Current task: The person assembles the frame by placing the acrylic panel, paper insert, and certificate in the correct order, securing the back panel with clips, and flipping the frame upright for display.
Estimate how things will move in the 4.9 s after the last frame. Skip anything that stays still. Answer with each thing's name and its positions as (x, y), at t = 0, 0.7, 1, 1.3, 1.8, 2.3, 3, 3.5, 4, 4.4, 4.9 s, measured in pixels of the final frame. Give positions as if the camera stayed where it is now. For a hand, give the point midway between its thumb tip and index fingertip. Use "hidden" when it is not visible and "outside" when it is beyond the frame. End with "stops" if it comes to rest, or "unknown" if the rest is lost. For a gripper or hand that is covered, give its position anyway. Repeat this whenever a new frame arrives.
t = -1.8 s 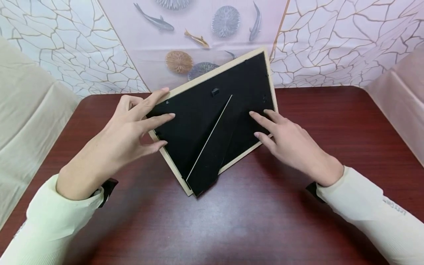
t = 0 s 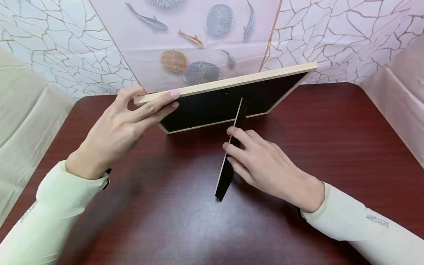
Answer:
wooden picture frame with stand: (225, 102) (222, 101) (225, 100) (221, 101) (220, 103) (226, 110) (234, 123) (234, 119) (232, 125) (226, 121) (221, 111)
left hand: (165, 105) (194, 111) (216, 103) (212, 99) (209, 97) (226, 116) (226, 127) (245, 190) (219, 180) (185, 133) (171, 106)
right hand: (232, 153) (301, 73) (310, 70) (309, 83) (284, 127) (259, 156) (239, 147) (240, 57) (244, 54) (268, 57) (279, 80)

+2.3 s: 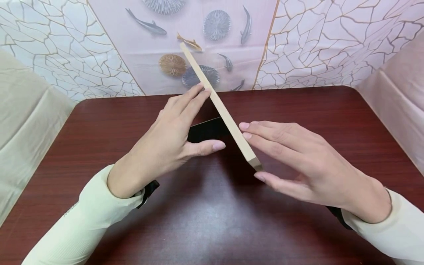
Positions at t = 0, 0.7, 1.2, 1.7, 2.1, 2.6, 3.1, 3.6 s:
wooden picture frame with stand: (222, 112) (230, 124) (231, 121) (229, 127) (223, 123) (218, 113) (217, 108) (215, 107)
left hand: (223, 118) (222, 129) (242, 191) (216, 181) (183, 134) (170, 109) unknown
right hand: (253, 156) (235, 148) (236, 61) (241, 58) (264, 61) (275, 83) (279, 102) (277, 95)

